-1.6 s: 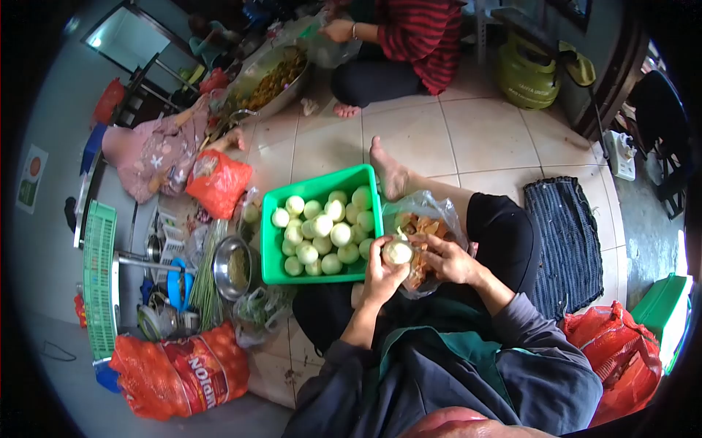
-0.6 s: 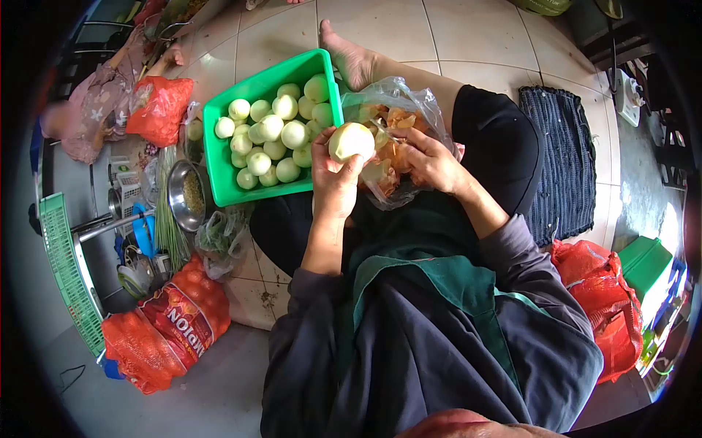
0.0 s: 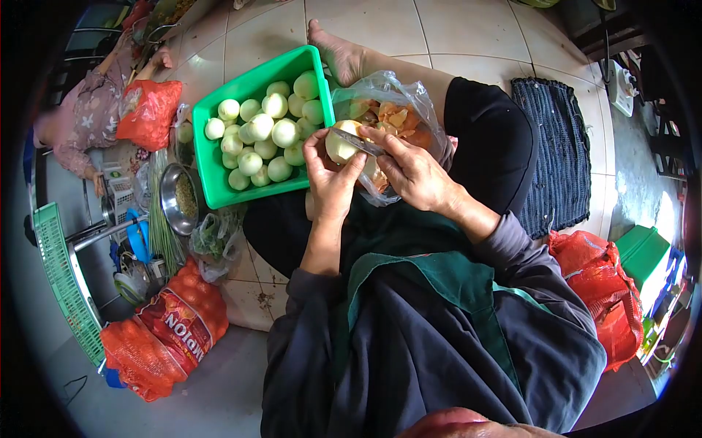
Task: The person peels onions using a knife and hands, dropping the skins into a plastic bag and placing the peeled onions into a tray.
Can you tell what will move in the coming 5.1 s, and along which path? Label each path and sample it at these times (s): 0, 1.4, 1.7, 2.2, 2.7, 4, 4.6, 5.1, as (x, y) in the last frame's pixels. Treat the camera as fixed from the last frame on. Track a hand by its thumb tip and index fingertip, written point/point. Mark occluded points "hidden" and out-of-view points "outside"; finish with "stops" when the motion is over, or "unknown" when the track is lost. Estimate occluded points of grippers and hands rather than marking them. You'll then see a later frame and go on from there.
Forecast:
small knife: (364, 145) (376, 136) (361, 149) (358, 146) (391, 124) (372, 140) (357, 153) (359, 150)
left hand: (364, 155)/(328, 130) (357, 156)/(314, 130) (366, 159)/(324, 130) (367, 157)/(323, 132) (346, 164)/(320, 130) (366, 157)/(326, 131) (357, 157)/(326, 133) (354, 154)/(328, 132)
right hand: (381, 161)/(367, 128) (392, 151)/(377, 126) (381, 164)/(364, 130) (380, 162)/(369, 134) (393, 140)/(385, 124) (384, 156)/(367, 132) (378, 168)/(366, 130) (380, 166)/(364, 129)

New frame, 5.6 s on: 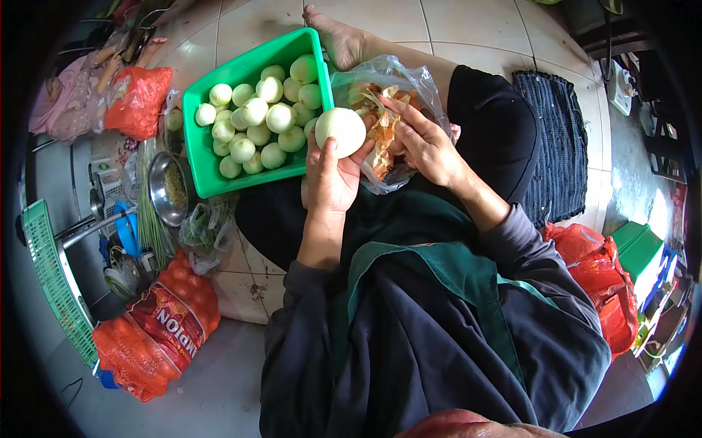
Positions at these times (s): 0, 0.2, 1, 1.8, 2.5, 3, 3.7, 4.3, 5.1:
pale onion: (340, 131) (342, 131) (345, 138) (347, 140) (344, 141) (324, 146) (280, 116) (276, 66) (276, 66)
small knife: (384, 105) (383, 114) (360, 148) (354, 146) (364, 132) (384, 111) (386, 117) (386, 108) hidden
left hand: (333, 137)/(330, 114) (345, 142)/(330, 113) (369, 153)/(331, 116) (367, 156)/(333, 119) (362, 162)/(327, 121) (308, 159)/(316, 118) (246, 135)/(265, 110) (380, 144)/(379, 127) (373, 96)/(366, 93)
right hand: (400, 126)/(384, 105) (398, 132)/(385, 116) (387, 160)/(366, 122) (387, 161)/(363, 130) (385, 149)/(367, 119) (406, 128)/(394, 102) (406, 137)/(392, 107) (410, 122)/(398, 95) (410, 128)/(398, 112)

